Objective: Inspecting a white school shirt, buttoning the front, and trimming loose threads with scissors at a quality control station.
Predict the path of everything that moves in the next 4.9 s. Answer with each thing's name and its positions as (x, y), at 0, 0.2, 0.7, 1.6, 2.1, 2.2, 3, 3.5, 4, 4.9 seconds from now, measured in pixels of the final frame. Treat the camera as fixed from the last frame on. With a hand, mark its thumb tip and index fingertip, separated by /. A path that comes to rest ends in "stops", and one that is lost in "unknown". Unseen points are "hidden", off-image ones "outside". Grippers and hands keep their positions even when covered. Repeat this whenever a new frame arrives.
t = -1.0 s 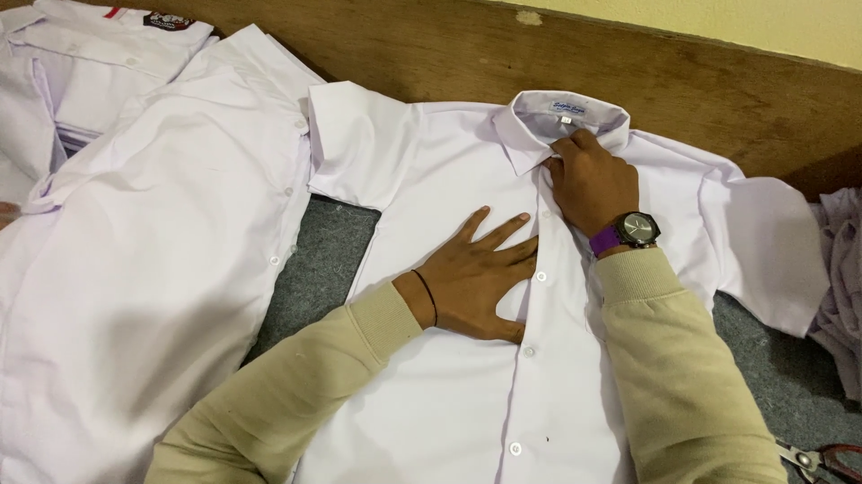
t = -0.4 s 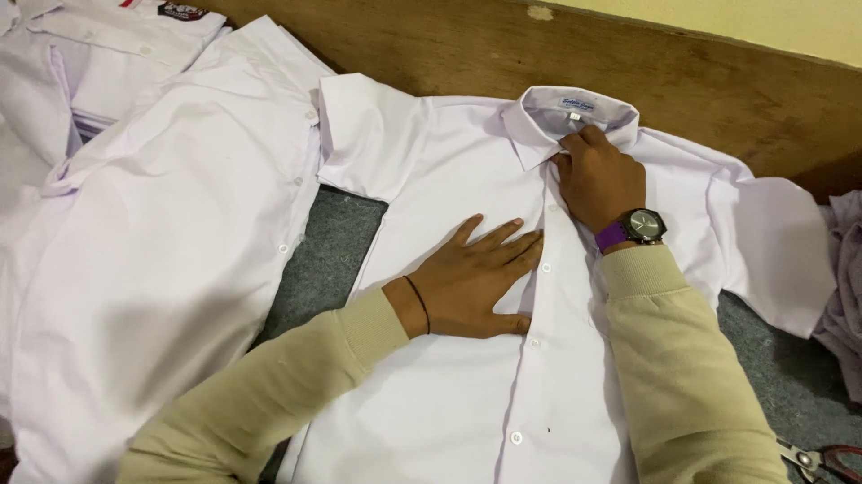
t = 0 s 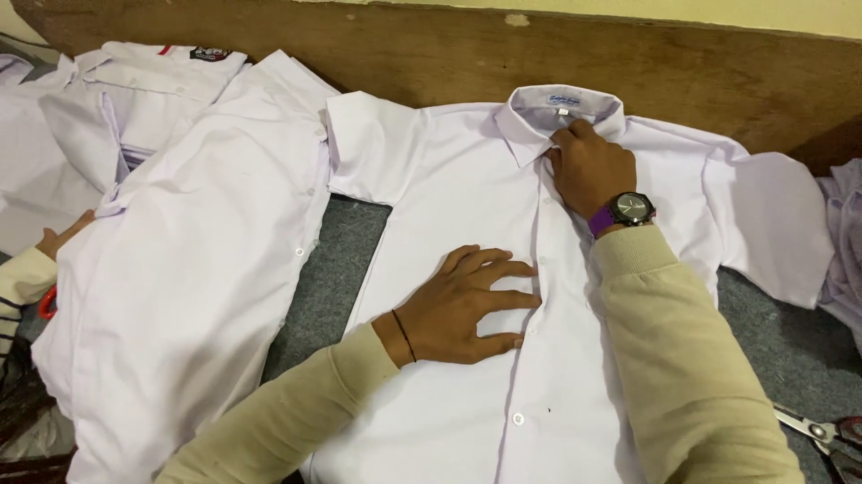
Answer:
left hand: (519, 340)/(534, 306) (519, 375)/(543, 304) (515, 397)/(539, 306) (524, 355)/(539, 313) (520, 397)/(540, 305) (520, 398)/(541, 304) (520, 364)/(535, 318) (520, 394)/(537, 298) (516, 395)/(567, 331) (530, 472)/(575, 465)

